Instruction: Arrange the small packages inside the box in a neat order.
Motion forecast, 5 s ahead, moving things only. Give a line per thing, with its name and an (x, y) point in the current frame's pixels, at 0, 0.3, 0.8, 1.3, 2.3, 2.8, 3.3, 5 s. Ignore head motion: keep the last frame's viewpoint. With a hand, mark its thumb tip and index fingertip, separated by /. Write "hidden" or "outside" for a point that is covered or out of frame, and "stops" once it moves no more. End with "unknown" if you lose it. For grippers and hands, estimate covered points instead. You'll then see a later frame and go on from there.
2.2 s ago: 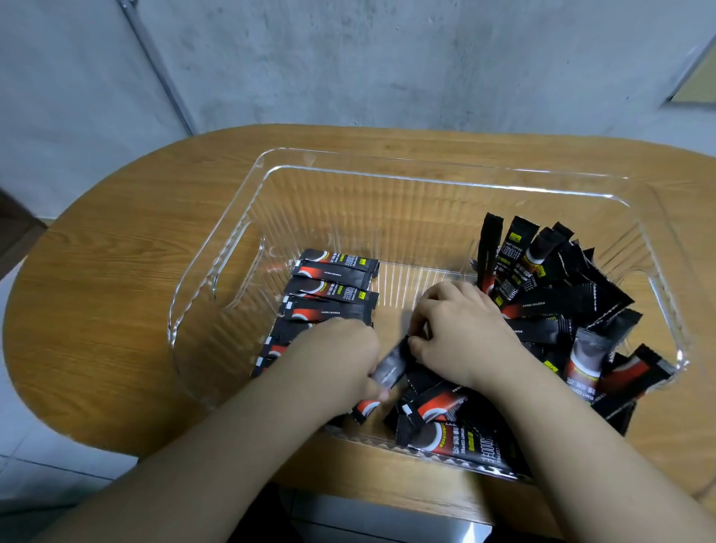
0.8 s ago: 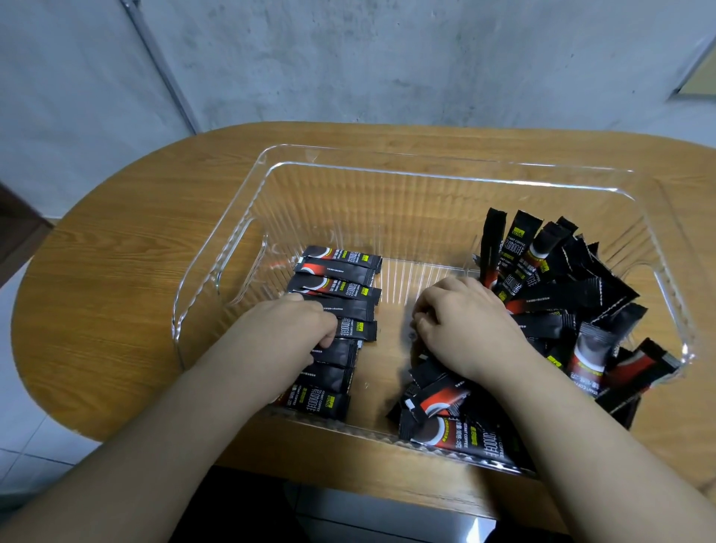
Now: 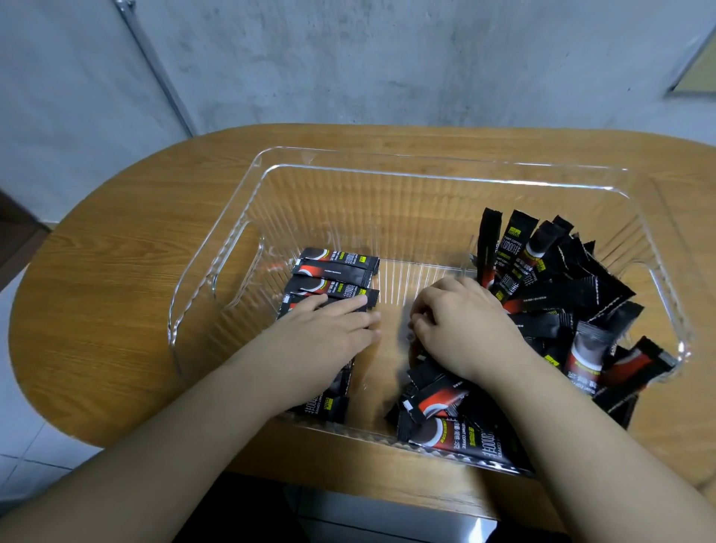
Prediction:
black coffee sachet: (341, 332) (343, 333) (346, 336) (337, 333) (319, 327) stops
black coffee sachet: (439, 401) (439, 401) (439, 401) (439, 401) (444, 400) (379, 384) (328, 372) hidden
black coffee sachet: (459, 437) (459, 437) (459, 437) (459, 437) (459, 437) (459, 437) (459, 437) (329, 408)
left hand: (340, 347)/(392, 317) (326, 338)/(385, 314) (333, 318)/(379, 299) (334, 317)/(403, 295) (436, 401)/(451, 380) unknown

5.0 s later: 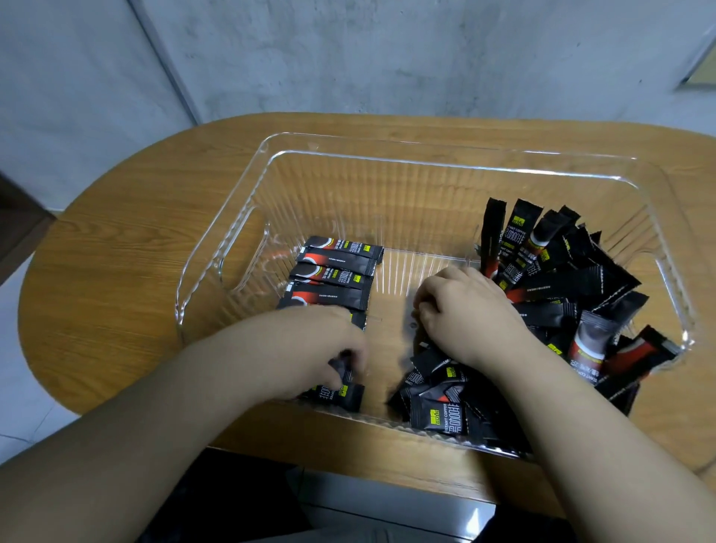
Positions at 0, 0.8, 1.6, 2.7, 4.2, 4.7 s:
black coffee sachet: (332, 393) hidden (317, 380) stops
black coffee sachet: hidden (421, 365) (380, 298) (366, 236) hidden (376, 254)
left hand: (343, 377)/(358, 370) (420, 379)/(401, 384) (374, 283)/(353, 302) (339, 229)/(350, 226) (362, 265)/(394, 246) (353, 245)/(394, 226)
right hand: (418, 293)/(413, 290) (421, 295)/(409, 293) (420, 288)/(411, 289) (408, 276)/(417, 277) (407, 283)/(419, 284) (407, 283)/(417, 285)

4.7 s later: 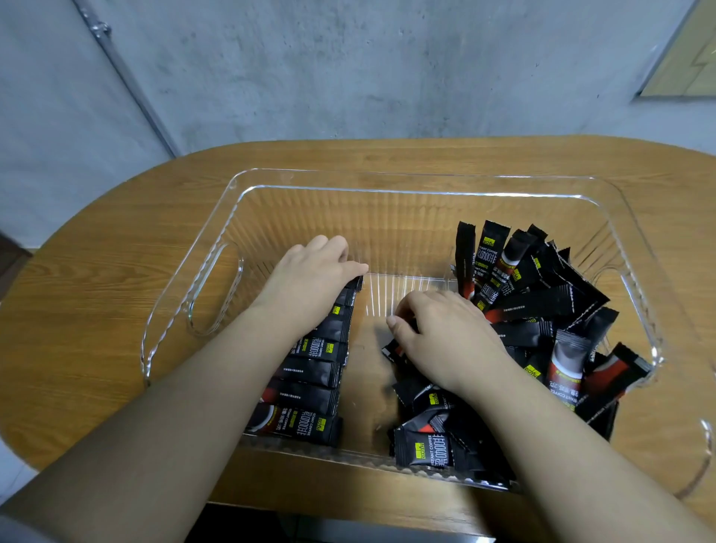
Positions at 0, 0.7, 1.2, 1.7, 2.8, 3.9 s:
black coffee sachet: (355, 280) (336, 277) (318, 270) stops
black coffee sachet: (393, 349) (402, 343) (410, 330) (413, 332) (337, 285) hidden
black coffee sachet: (464, 257) (464, 257) (464, 257) (464, 257) (464, 257) (471, 271)
left hand: (331, 273)/(371, 251) (313, 277)/(331, 262) (395, 332)/(391, 324) (382, 324)/(391, 329) (333, 282)/(331, 265) (447, 225)/(470, 230)
right hand: (386, 310)/(397, 309) (422, 321)/(400, 303) (430, 321)/(416, 286) (427, 309)/(420, 275) (429, 313)/(413, 266) (419, 317)/(403, 289)

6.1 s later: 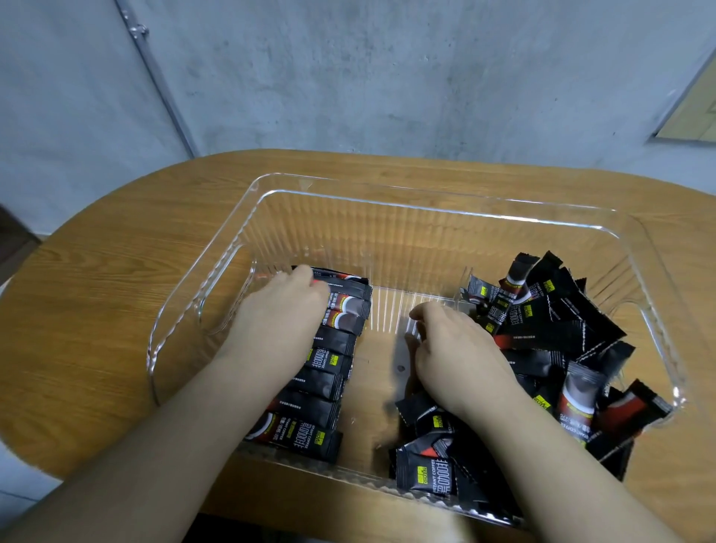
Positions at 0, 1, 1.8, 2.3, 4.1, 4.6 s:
black coffee sachet: (343, 302) (315, 302) stops
black coffee sachet: (417, 405) (421, 400) (334, 343) (355, 358) (320, 343) (320, 343)
black coffee sachet: (433, 423) (433, 423) (433, 423) (433, 423) (326, 359) (354, 381)
left hand: (311, 308)/(329, 297) (430, 394)/(422, 388) (292, 333)/(310, 308) (343, 338)/(396, 329) (250, 346)/(302, 295) (356, 382)/(391, 362)
right hand: (411, 335)/(410, 301) (429, 335)/(421, 307) stops

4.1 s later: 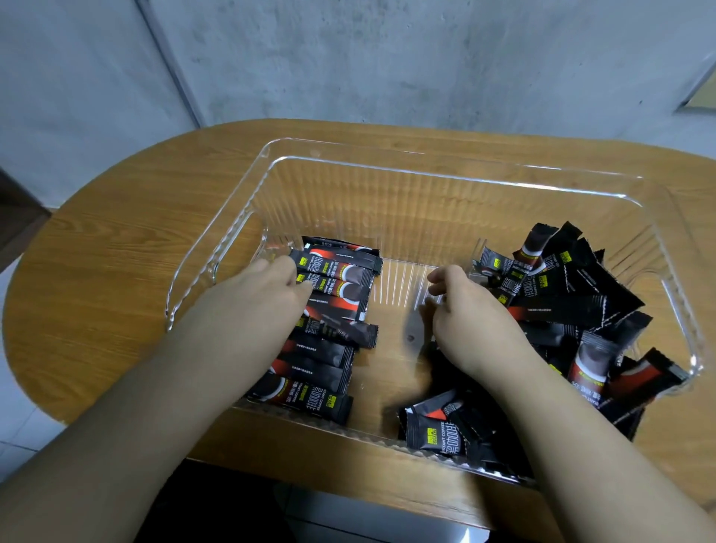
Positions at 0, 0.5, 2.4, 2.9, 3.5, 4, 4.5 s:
black coffee sachet: (338, 326) (365, 346) (330, 332) stops
black coffee sachet: (441, 437) (441, 437) (335, 373) (302, 401) stops
black coffee sachet: (434, 408) (434, 408) (353, 346) (348, 355) (343, 365) (336, 375) (318, 348)
left hand: (263, 312)/(313, 264) (367, 349)/(401, 331) (326, 334)/(325, 343) unknown

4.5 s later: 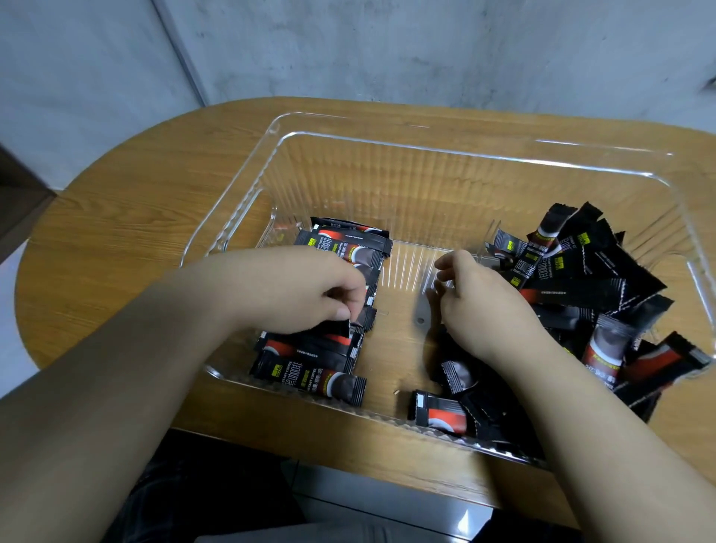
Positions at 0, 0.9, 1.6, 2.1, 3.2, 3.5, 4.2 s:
black coffee sachet: (310, 377) (310, 377) (310, 377) (310, 377) (310, 377) (310, 377) (342, 387)
black coffee sachet: (329, 328) (382, 244) (367, 236) (350, 235) stops
left hand: (352, 308)/(351, 322) (369, 235)/(386, 230) (331, 228)/(352, 230) (319, 283)/(405, 286) (336, 349)/(337, 325) (324, 345)/(329, 333) (345, 369)/(388, 372)
right hand: (452, 291)/(437, 262) (445, 287)/(437, 259) (439, 285)/(437, 260) (440, 286)/(435, 260) (433, 284)/(435, 259) stops

